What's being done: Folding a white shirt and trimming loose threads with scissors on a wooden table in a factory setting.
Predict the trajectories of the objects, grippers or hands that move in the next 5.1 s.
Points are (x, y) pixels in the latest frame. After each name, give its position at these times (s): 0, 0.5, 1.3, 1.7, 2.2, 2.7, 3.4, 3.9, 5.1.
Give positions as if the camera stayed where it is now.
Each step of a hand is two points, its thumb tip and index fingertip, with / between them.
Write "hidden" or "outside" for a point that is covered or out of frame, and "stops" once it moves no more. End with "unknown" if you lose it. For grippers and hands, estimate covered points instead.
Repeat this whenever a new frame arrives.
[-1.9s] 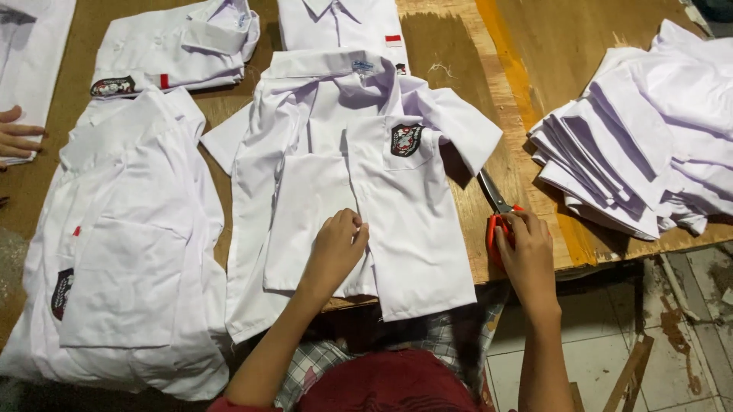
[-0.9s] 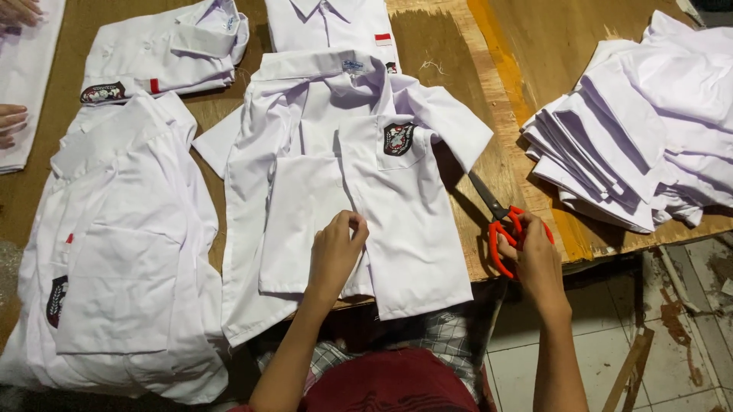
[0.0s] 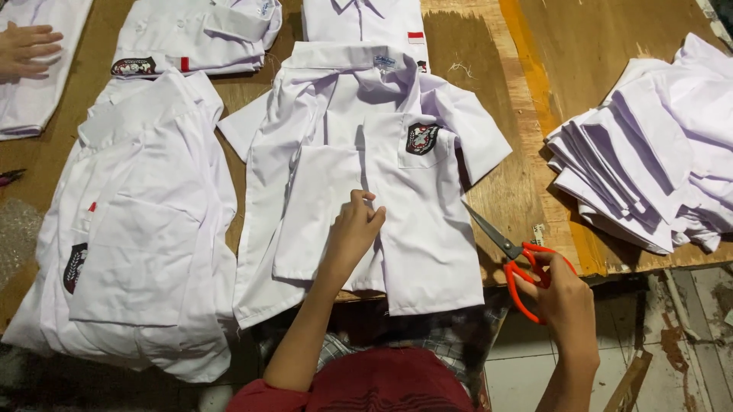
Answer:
red-handled scissors: (514, 252) (449, 211) (446, 198) (439, 204) (436, 201) (434, 200) (439, 200) (460, 225) (471, 240)
left hand: (381, 209)/(370, 206) (376, 200)/(377, 201) (372, 196)/(373, 196) (373, 196)/(373, 197) (373, 198)/(375, 197) (373, 198)/(375, 200) (376, 203)/(377, 203) (386, 205)/(388, 204) (391, 215)/(393, 215)
right hand: (510, 279)/(532, 260) (455, 234)/(467, 204) (457, 220)/(468, 188) (455, 223)/(461, 198) (450, 217)/(454, 195) (455, 212)/(453, 201) (460, 214)/(456, 195) (476, 256)/(470, 211) (485, 258)/(485, 232)

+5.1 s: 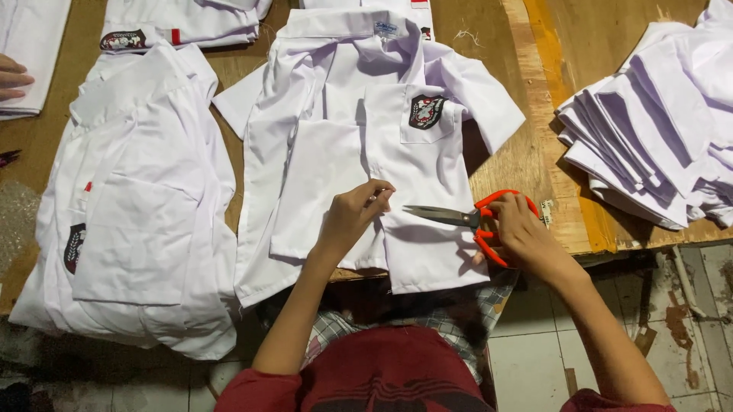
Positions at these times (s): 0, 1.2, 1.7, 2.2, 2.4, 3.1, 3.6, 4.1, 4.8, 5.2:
red-handled scissors: (472, 220) (447, 226) (450, 218) (510, 209) (516, 204) (502, 178) stops
left hand: (389, 195)/(391, 194) (386, 194)/(388, 196) (375, 188)/(379, 187) (365, 190)/(365, 187) (344, 194)/(346, 185) (388, 218)/(379, 196) (396, 239)/(395, 221) (399, 201)/(406, 187) (401, 134)/(408, 125) (391, 179)/(403, 172)
right hand: (486, 239)/(486, 212) (463, 250)/(467, 223) (466, 241)/(471, 211) (505, 235)/(525, 213) (511, 227)/(533, 211) (512, 202)/(522, 190) (470, 224)/(467, 216) (418, 267)/(403, 248) (408, 204)/(400, 180) (410, 188)/(407, 182)

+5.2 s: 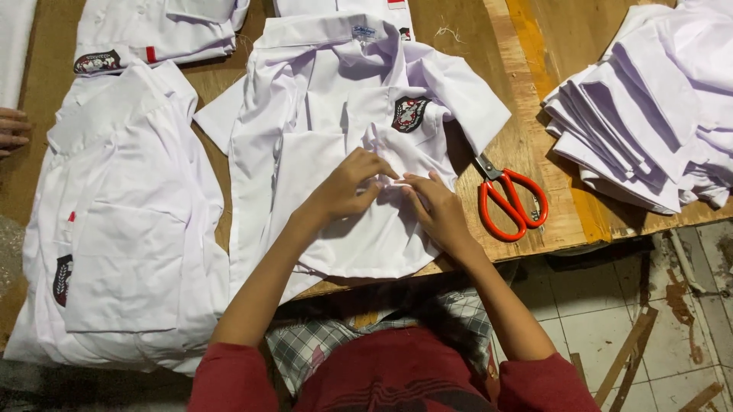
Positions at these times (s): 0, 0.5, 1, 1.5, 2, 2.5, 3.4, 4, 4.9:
left hand: (382, 184)/(393, 176) (390, 183)/(390, 180) (393, 188)/(393, 184) (397, 193)/(396, 191) (394, 190)/(393, 189) (401, 197)/(373, 174) (400, 185)/(384, 195) stops
right hand: (402, 191)/(399, 185) (402, 183)/(399, 178) (395, 178)/(396, 176) (414, 178)/(409, 180) (415, 171)/(408, 174) (400, 174)/(404, 173) (428, 178)/(429, 178) (436, 183)/(436, 181) (481, 194)/(510, 183)

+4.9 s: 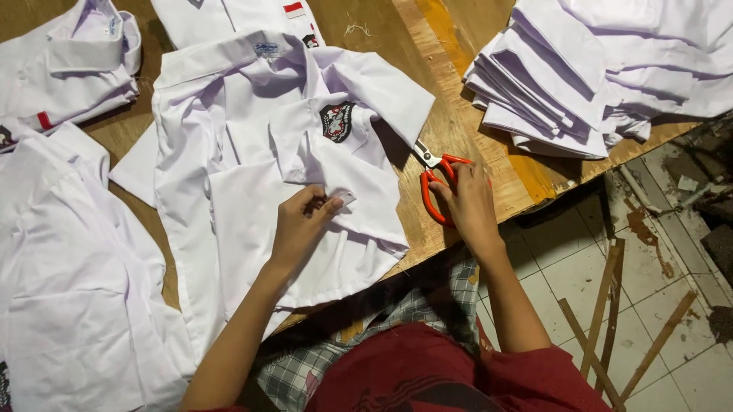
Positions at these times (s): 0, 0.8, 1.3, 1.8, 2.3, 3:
red-handled scissors: (432, 161) (406, 216) (390, 213) (385, 220) stops
left hand: (344, 200)/(330, 209) (323, 199)/(314, 208) (306, 192)/(304, 202) (309, 191)/(305, 201) stops
right hand: (425, 186)/(450, 167) (404, 284)/(412, 217) (390, 251)/(398, 209) (392, 250)/(395, 218) stops

